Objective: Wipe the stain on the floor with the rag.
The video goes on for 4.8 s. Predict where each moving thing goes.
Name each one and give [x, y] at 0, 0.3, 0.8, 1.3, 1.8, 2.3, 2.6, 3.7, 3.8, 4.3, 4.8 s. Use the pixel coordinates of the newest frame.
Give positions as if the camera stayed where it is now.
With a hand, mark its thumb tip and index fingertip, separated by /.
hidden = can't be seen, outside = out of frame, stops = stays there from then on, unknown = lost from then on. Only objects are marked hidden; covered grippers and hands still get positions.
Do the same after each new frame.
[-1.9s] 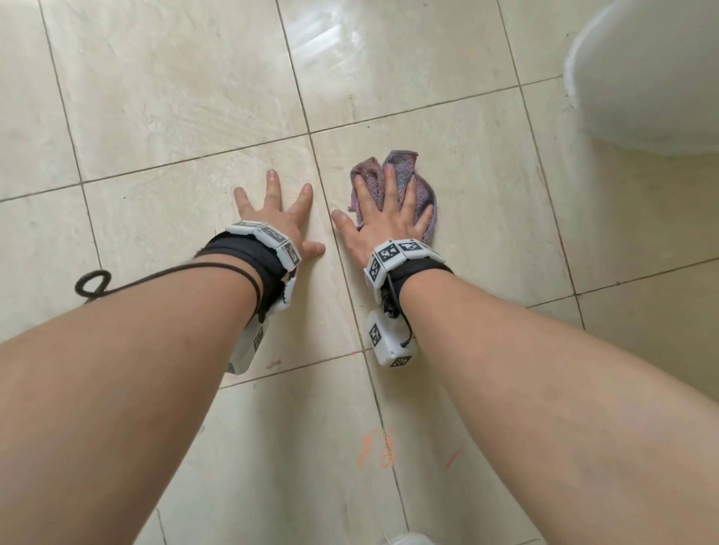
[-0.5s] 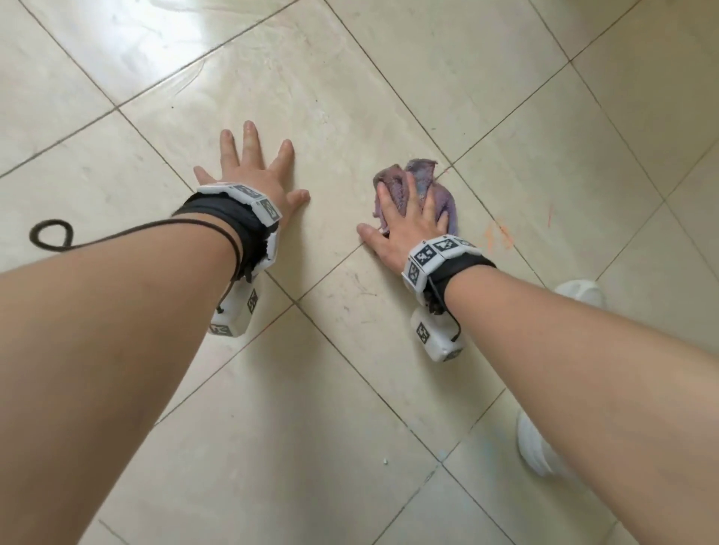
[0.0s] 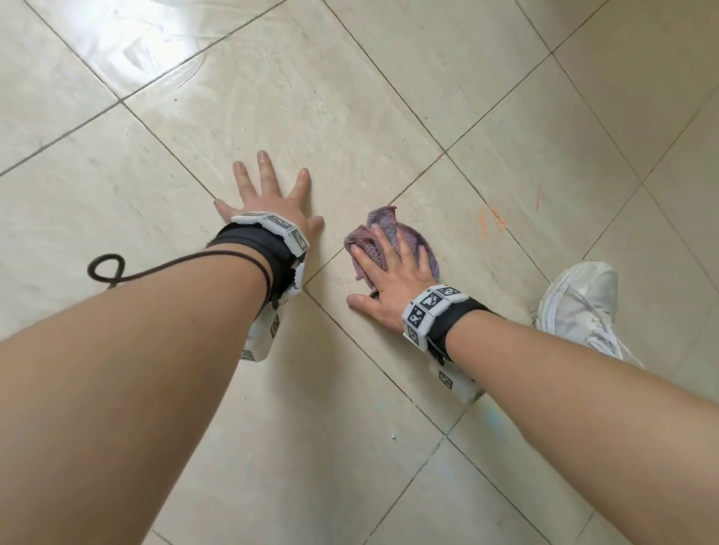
purple rag: [390, 247] [383, 247] [428, 301] [387, 353] [410, 309] [383, 362] [418, 372] [452, 244] [443, 224] [437, 246] [377, 255]
left hand: [320, 217]/[304, 169] [313, 228]/[299, 174] [320, 247]/[303, 197] [333, 290]/[318, 241] [341, 295]/[320, 245] [326, 340]/[308, 296] [329, 339]/[308, 295] [384, 267]/[347, 202] [386, 266]/[345, 200] [385, 266]/[346, 201] [294, 369]/[243, 318]
right hand: [348, 298]/[353, 245] [331, 290]/[341, 242] [385, 342]/[385, 298] [360, 417]/[341, 372] [379, 358]/[365, 318] [360, 424]/[337, 387] [402, 425]/[376, 393] [412, 271]/[415, 234] [398, 246]/[406, 211] [396, 275]/[400, 235] [327, 287]/[339, 240]

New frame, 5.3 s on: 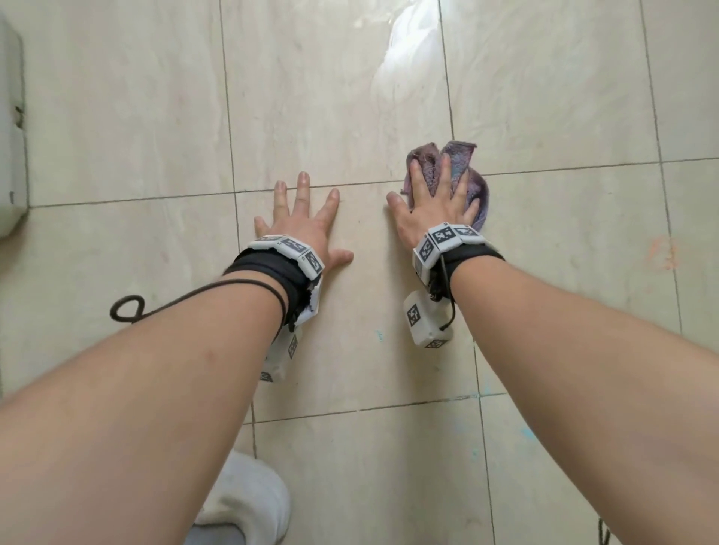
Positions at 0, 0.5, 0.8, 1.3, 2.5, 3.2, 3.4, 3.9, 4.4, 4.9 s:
purple rag: [446, 182] [446, 179] [431, 207] [381, 245] [466, 293] [377, 352] [431, 372] [594, 280] [592, 287] [598, 287]
left hand: [351, 255]/[334, 188] [353, 254]/[337, 187] [346, 250]/[338, 193] [305, 256]/[300, 207] [434, 235]/[445, 190] [372, 253]/[368, 208] [394, 258]/[388, 210] [515, 258]/[518, 205] [534, 270]/[548, 209] [586, 249]/[641, 194]
right hand: [391, 194]/[414, 161] [390, 195]/[413, 160] [373, 231]/[393, 190] [323, 281]/[341, 232] [407, 315]/[421, 274] [341, 408]/[330, 360] [398, 423]/[386, 376] [530, 286]/[556, 254] [541, 283]/[563, 255] [544, 269]/[570, 250]

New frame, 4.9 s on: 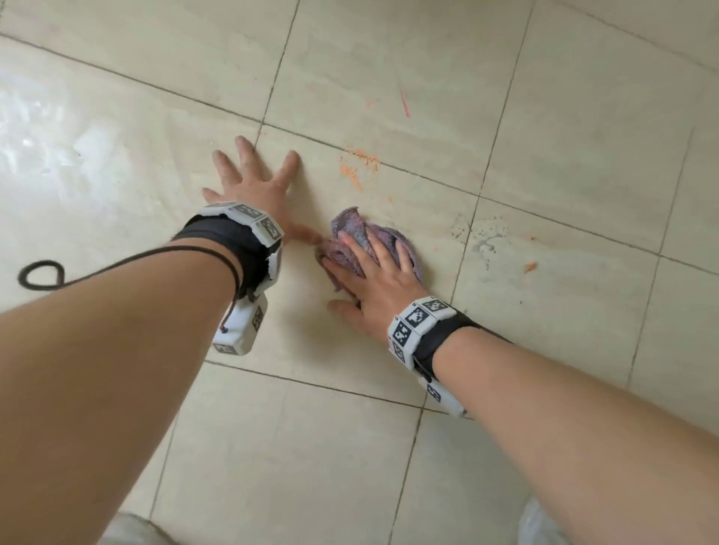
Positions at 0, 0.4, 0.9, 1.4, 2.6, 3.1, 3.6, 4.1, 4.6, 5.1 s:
purple rag: [368, 247] [373, 289] [380, 342] [405, 404] [508, 428] [477, 482] [538, 493] [568, 488] [456, 440] [486, 280]
left hand: [326, 241]/[293, 152] [331, 224]/[304, 142] [332, 224]/[308, 161] [381, 305]/[351, 240] [414, 342]/[389, 270] [423, 393]/[397, 319] [433, 417]/[401, 331] [428, 416]/[406, 327] [387, 366]/[380, 264] [378, 336]/[350, 242]
right hand: [329, 298]/[322, 253] [304, 315]/[336, 264] [315, 363]/[346, 313] [345, 417]/[376, 371] [460, 389]/[505, 388] [430, 455]/[471, 439] [500, 447]/[539, 453] [532, 435]/[567, 448] [387, 441]/[429, 402] [429, 297]/[451, 256]

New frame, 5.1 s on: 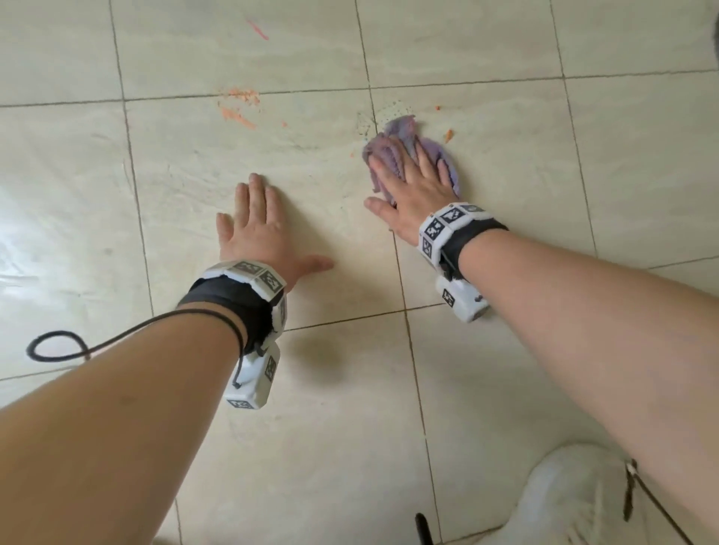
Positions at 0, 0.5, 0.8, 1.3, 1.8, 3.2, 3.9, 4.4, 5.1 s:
purple rag: [410, 161] [360, 159] [370, 170] [422, 179] [396, 179] [495, 200] [508, 142] [426, 206] [240, 109]
left hand: [333, 259]/[264, 180] [298, 246]/[230, 174] [301, 237]/[230, 162] [311, 223]/[233, 161] [330, 215]/[241, 162] [409, 204]/[317, 153] [357, 232]/[284, 162] [271, 228]/[168, 168] [187, 223]/[127, 166]
right hand: [366, 201]/[370, 156] [327, 204]/[323, 158] [327, 201]/[333, 158] [383, 218]/[387, 171] [355, 223]/[352, 181] [445, 221]/[467, 183] [457, 138]/[499, 123] [362, 212]/[409, 184] [206, 145]/[202, 111]

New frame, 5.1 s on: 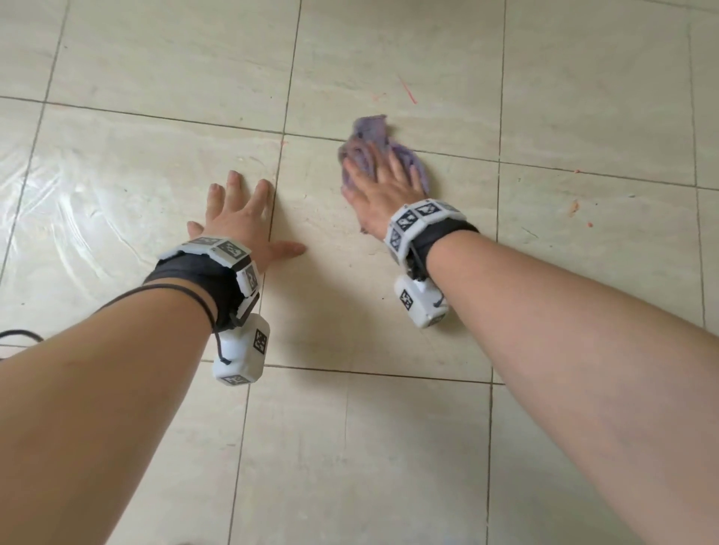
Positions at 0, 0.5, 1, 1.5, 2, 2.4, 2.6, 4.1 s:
purple rag: [382, 161] [351, 235] [377, 165] [318, 140] [372, 183] [240, 140] [219, 85] [400, 39]
left hand: [305, 249]/[268, 187] [270, 245]/[222, 176] [235, 243]/[181, 178] [234, 238]/[181, 169] [245, 230]/[190, 160] [233, 220]/[186, 147] [230, 217]/[175, 139] [274, 164]/[220, 114]
right hand: [345, 186]/[346, 154] [308, 270]/[313, 226] [338, 187]/[349, 154] [287, 170]/[289, 138] [317, 208]/[345, 170] [209, 179]/[203, 149] [195, 125]/[190, 99] [359, 57]/[378, 32]

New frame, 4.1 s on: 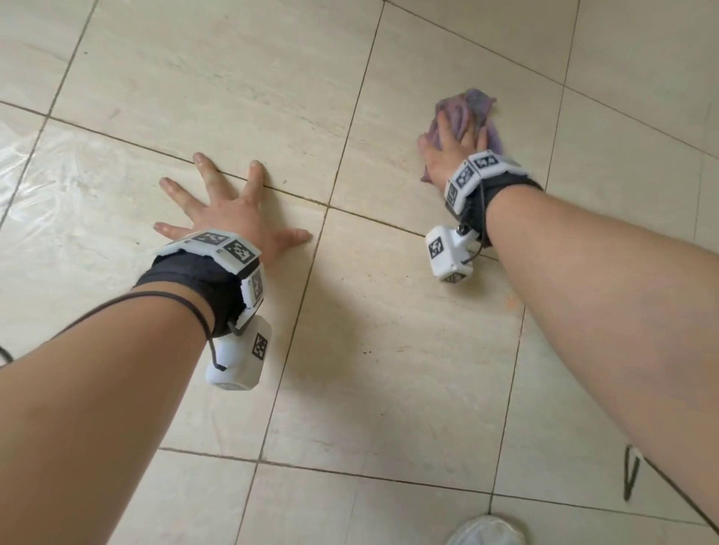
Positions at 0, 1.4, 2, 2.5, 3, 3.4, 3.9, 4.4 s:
purple rag: [462, 130] [388, 257] [480, 159] [483, 150] [485, 134] [469, 103] outside outside
left hand: [310, 233]/[258, 165] [314, 242]/[296, 186] [404, 200]/[362, 130] [415, 204]/[390, 127] [420, 120]/[424, 49] [410, 86]/[416, 33] outside outside
right hand: [417, 138]/[439, 113] [342, 292]/[348, 246] [432, 180]/[447, 142] [437, 173]/[449, 136] [435, 148]/[452, 115] [412, 115]/[432, 86] outside outside

